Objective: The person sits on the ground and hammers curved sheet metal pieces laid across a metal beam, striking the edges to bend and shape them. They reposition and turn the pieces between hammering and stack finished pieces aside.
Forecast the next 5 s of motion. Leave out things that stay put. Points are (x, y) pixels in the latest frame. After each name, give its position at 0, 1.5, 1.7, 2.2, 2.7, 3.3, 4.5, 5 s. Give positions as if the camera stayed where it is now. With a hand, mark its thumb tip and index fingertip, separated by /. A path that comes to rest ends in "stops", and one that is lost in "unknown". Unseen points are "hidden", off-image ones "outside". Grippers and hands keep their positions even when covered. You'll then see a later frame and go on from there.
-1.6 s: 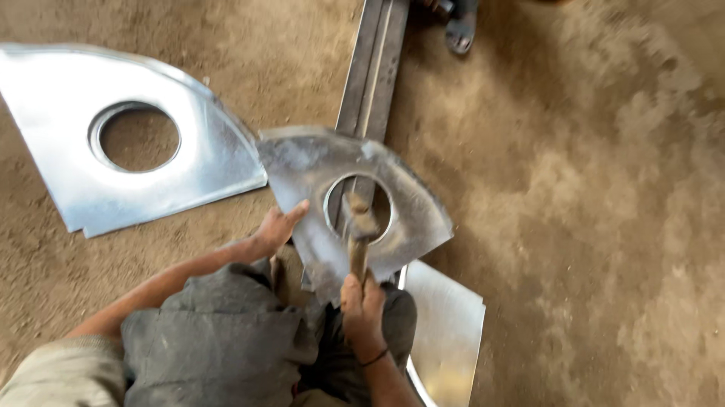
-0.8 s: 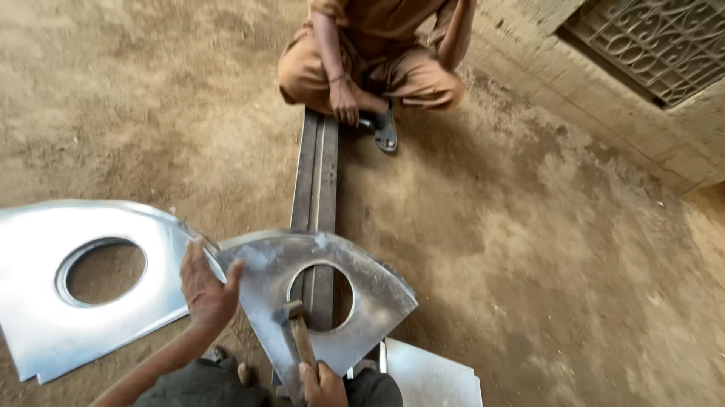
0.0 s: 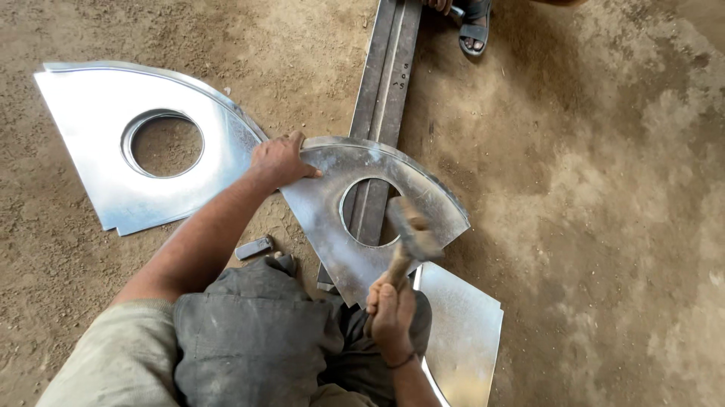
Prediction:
wooden-handled hammer: (399, 262) (355, 243) (375, 230) (387, 253) (418, 339) outside (382, 296) (389, 291)
fan-shaped metal sheet with round hole: (368, 215) (369, 212) (369, 209) (363, 203) (348, 196) (317, 181) (304, 131) (305, 132)
left hand: (324, 177)/(301, 141) (310, 190)/(276, 168) (310, 192)/(274, 168) (295, 191)/(265, 180) (288, 211)/(288, 209) (288, 171)/(287, 174) (289, 182)/(284, 170) (290, 180)/(286, 171)
right hand: (381, 277)/(382, 266) (359, 247)/(355, 258) (367, 234)/(360, 248) (386, 253)/(377, 262) (421, 343)/(415, 355) outside (379, 298)/(371, 310) (388, 300)/(377, 311)

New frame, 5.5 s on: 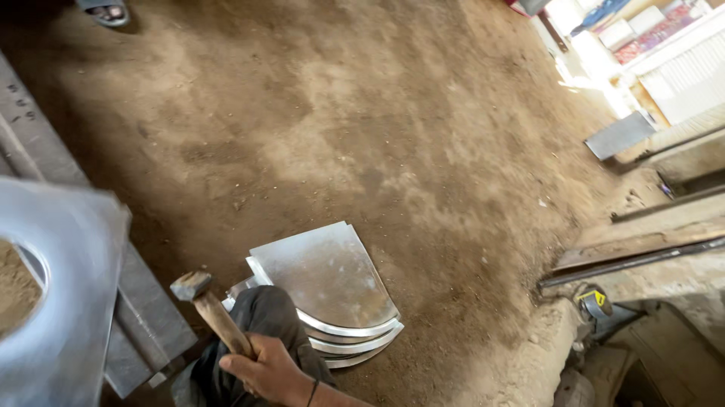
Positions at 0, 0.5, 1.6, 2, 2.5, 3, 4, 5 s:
wooden-handled hammer: (227, 330) (235, 329) (182, 241) (201, 235) (244, 254) hidden hidden hidden
fan-shaped metal sheet with round hole: (28, 292) (56, 358) (98, 348) (94, 349) (93, 296) (145, 199) (185, 206) (239, 197)
left hand: (20, 314)/(23, 309) outside outside outside outside (20, 273)/(52, 265) (67, 281)/(92, 290) (149, 305)/(162, 307)
right hand: (229, 364)/(238, 367) (233, 357)/(241, 361) (177, 231)/(188, 249) (191, 228)/(200, 248) (238, 250)/(246, 246) (264, 213)/(257, 222) (310, 208)/(311, 194) (356, 212)/(355, 188)

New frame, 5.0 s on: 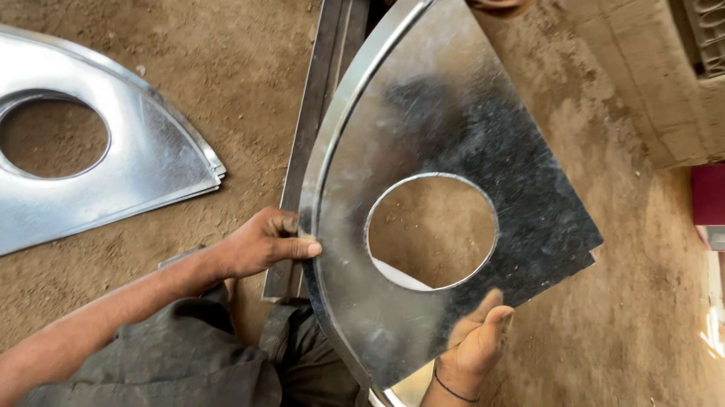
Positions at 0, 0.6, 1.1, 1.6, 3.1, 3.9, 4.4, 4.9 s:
fan-shaped metal sheet with round hole: (431, 224) (394, 229) (377, 224) (372, 220) (302, 216) (310, 208) (316, 206) (305, 208)
left hand: (315, 249)/(315, 256) (307, 203)/(279, 151) (289, 197)/(260, 154) (278, 192)/(251, 148) (237, 190)/(227, 157) (242, 166)/(218, 174) (274, 288)/(310, 241) (263, 277)/(272, 222)
right hand: (509, 313)/(510, 290) (484, 290)/(471, 287) (468, 289)/(456, 291) (462, 276)/(446, 291) (355, 213)/(359, 213) (362, 198)/(363, 204) (376, 197)/(399, 178) (329, 248)/(348, 226)

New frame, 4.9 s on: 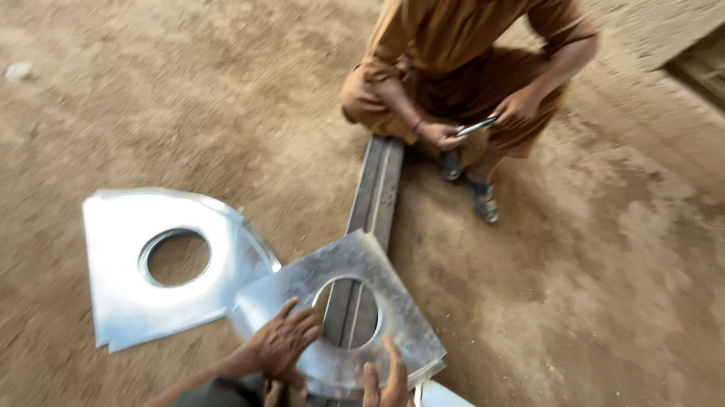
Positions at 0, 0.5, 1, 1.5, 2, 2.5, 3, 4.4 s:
fan-shaped metal sheet with round hole: (343, 315) (237, 270) (184, 261) (175, 259) stops
left hand: (305, 391)/(318, 332) (273, 313)/(242, 317) (245, 302)/(224, 258) (219, 320)/(188, 285) (198, 296)/(189, 285) (216, 322)/(188, 278) (320, 236)/(345, 246) (387, 318)/(382, 269)
right hand: (371, 363)/(392, 339) (337, 353)/(355, 333) (332, 359)/(349, 339) (328, 363)/(343, 343) (325, 362)/(341, 341) (372, 374)/(385, 358) (385, 377)/(376, 349) outside/(491, 398)

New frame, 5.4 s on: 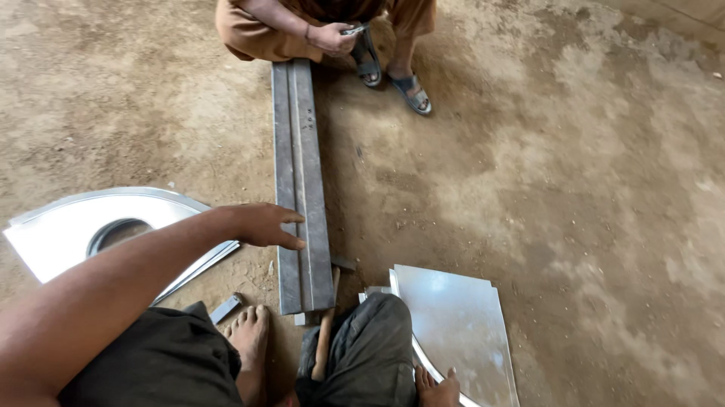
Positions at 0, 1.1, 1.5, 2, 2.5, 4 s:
wooden-handled hammer: (326, 319) (326, 319) (326, 319) (330, 318) (332, 318) (349, 308)
fan-shaped metal sheet without hole: (455, 333) (470, 320) (524, 260) (253, 205) (225, 215) (220, 211)
left hand: (300, 247)/(299, 219) (291, 251)/(292, 220) (311, 254)/(318, 215) (217, 222)/(215, 221) (168, 214)/(153, 221) (167, 208)/(151, 209)
right hand: (454, 359)/(431, 365) (470, 350)/(449, 342) (488, 286)/(477, 299) (296, 321)/(302, 322) (324, 353)/(320, 329) (357, 323)/(356, 339)

